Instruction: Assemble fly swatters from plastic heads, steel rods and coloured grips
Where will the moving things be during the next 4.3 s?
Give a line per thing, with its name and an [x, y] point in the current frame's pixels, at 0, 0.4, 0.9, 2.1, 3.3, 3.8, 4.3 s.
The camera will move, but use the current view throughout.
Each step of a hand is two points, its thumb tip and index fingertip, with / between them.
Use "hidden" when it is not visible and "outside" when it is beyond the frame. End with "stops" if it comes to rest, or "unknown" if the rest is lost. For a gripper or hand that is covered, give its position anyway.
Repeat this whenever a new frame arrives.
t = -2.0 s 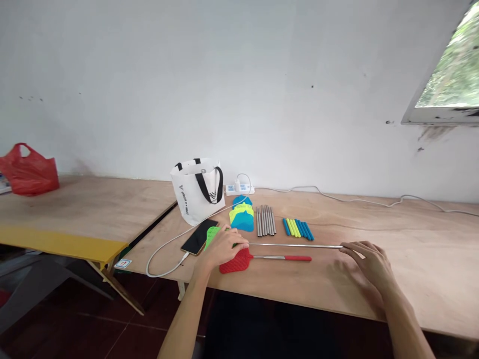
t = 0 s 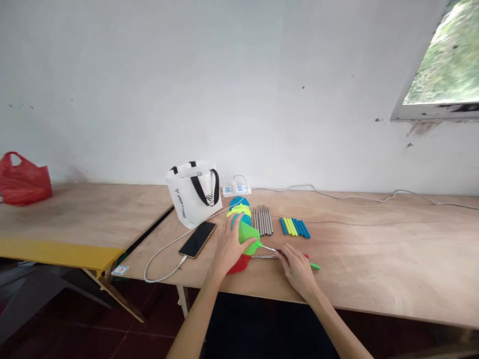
red fly swatter: [260, 257] [260, 257] [260, 257] [265, 242] stops
left hand: [255, 238]/[247, 220] [252, 237]/[244, 237] [240, 232]/[236, 226] [235, 238]/[236, 234] [227, 238]/[233, 235] stops
right hand: [277, 252]/[274, 255] [278, 254]/[274, 256] [278, 253]/[274, 246] [294, 250]/[291, 246] [315, 248]/[310, 246] stops

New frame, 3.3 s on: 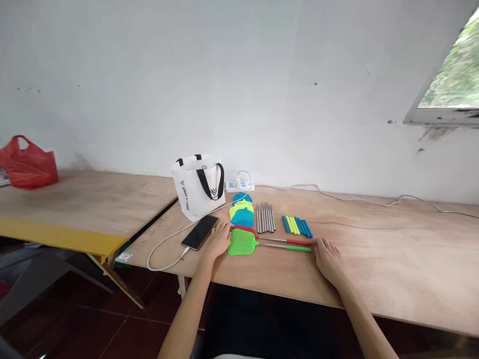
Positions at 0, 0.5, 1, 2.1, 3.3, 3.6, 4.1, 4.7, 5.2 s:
green fly swatter: [266, 244] [266, 244] [266, 244] [266, 244] [266, 244] [266, 246] [265, 248] [268, 256] [266, 259]
red fly swatter: [267, 239] [267, 239] [267, 239] [267, 239] [267, 239] [268, 241] [266, 243] [269, 251] [268, 253]
left hand: [229, 233]/[235, 230] [229, 232]/[235, 230] [229, 232]/[235, 230] [229, 232]/[235, 228] [229, 232]/[235, 229] [229, 233]/[234, 231] [228, 233]/[233, 233] [230, 237]/[237, 234] [241, 235]/[232, 240]
right hand: [316, 248]/[311, 246] [315, 247]/[311, 245] [315, 247]/[311, 244] [315, 248]/[310, 245] [306, 248]/[304, 244] [303, 250]/[303, 244] [284, 254]/[280, 249] [285, 255]/[280, 257] [283, 260]/[277, 260]

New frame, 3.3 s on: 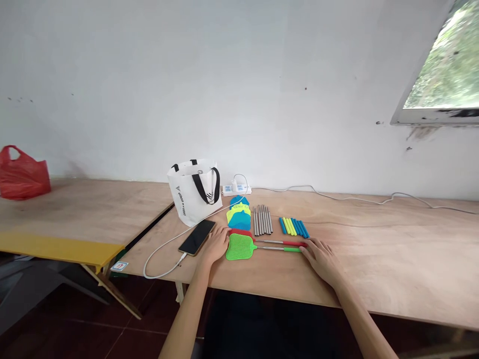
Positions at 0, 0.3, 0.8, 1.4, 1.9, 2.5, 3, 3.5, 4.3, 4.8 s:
green fly swatter: [263, 248] [264, 249] [263, 250] [266, 258] [264, 262] [267, 254] [344, 233] [345, 238] [349, 236] [349, 236]
red fly swatter: [265, 241] [266, 244] [264, 245] [266, 253] [266, 256] [269, 248] [349, 233] [350, 237] [356, 236] [356, 236]
left hand: [227, 236]/[233, 232] [226, 237]/[231, 235] [226, 237]/[231, 236] [227, 241]/[234, 238] [238, 238]/[230, 243] [238, 231]/[237, 234] [237, 232]/[237, 236] [239, 235]/[238, 240] stops
right hand: [303, 249]/[301, 245] [300, 251]/[300, 245] [282, 256]/[277, 251] [283, 257]/[278, 259] [280, 262]/[275, 262] [285, 256]/[277, 254] [349, 242]/[348, 244] [353, 244]/[351, 249] [278, 233]/[272, 230] [278, 245]/[271, 244]

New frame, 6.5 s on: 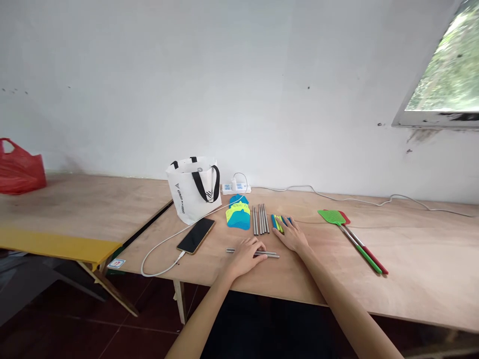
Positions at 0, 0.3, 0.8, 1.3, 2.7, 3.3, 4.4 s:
blue grip: [274, 222] [274, 223] [278, 233] [285, 245] [289, 245] stops
yellow grip: [278, 222] [279, 222] [281, 232] [289, 244] [295, 244] stops
blue swatter head: [239, 220] [239, 220] [239, 220] [239, 220] [237, 215] [222, 243] [221, 242]
yellow swatter head: [237, 210] [237, 210] [237, 210] [237, 210] [242, 207] [232, 237] [233, 234]
left hand: [267, 255]/[265, 254] [268, 256]/[265, 254] [267, 257]/[265, 255] [267, 256]/[265, 254] [239, 216]/[231, 205] [221, 243]/[227, 223] [268, 255]/[266, 253]
right hand: [275, 229]/[277, 218] [274, 229]/[274, 217] [284, 247]/[274, 234] [294, 260]/[284, 239] [284, 261]/[272, 254] [285, 261]/[275, 256] [299, 253]/[288, 242]

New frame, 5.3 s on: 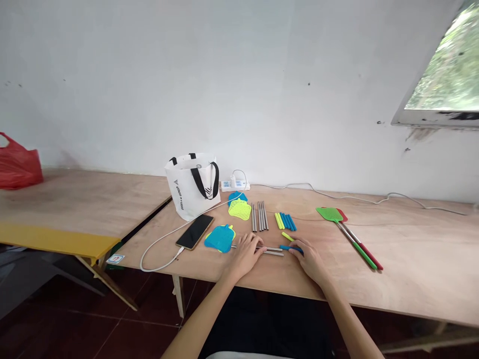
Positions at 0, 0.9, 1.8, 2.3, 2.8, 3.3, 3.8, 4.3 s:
steel rod: [260, 251] [261, 252] [262, 263] [262, 263] [262, 263] [259, 258] [257, 246] [256, 249]
blue grip: [290, 248] [290, 248] [291, 241] [281, 250] stops
yellow grip: [289, 237] [289, 237] [289, 237] [289, 237] [292, 244] [297, 244] [288, 245] [282, 250]
left hand: [266, 248]/[263, 249] [267, 249]/[268, 249] [266, 246]/[267, 246] [270, 249]/[271, 250] [263, 244]/[264, 245] [274, 258]/[269, 259] [265, 246]/[264, 247] [269, 251]/[269, 251]
right hand: [292, 247]/[289, 248] [290, 246]/[287, 248] [293, 243]/[288, 241] [284, 251]/[277, 248] [288, 246]/[283, 244] [297, 244]/[294, 243] [294, 246]/[289, 249] [286, 251]/[280, 254]

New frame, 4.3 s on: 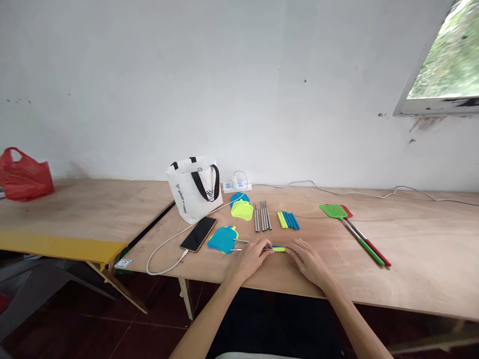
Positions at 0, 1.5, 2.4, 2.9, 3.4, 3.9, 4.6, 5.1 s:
steel rod: [260, 243] [266, 238] stops
blue grip: [280, 246] [285, 240] [285, 236] stops
left hand: [272, 251]/[272, 251] [261, 246]/[267, 242] [262, 245]/[265, 241] [257, 242]/[262, 237] [270, 249]/[266, 255] [270, 249]/[267, 255] [254, 243]/[254, 247] [231, 247]/[223, 231]
right hand: [289, 250]/[284, 253] [292, 247]/[288, 245] [293, 248]/[286, 239] [298, 247]/[294, 241] [293, 248]/[295, 254] [293, 248]/[294, 254] [292, 247]/[294, 253] [287, 249]/[284, 233]

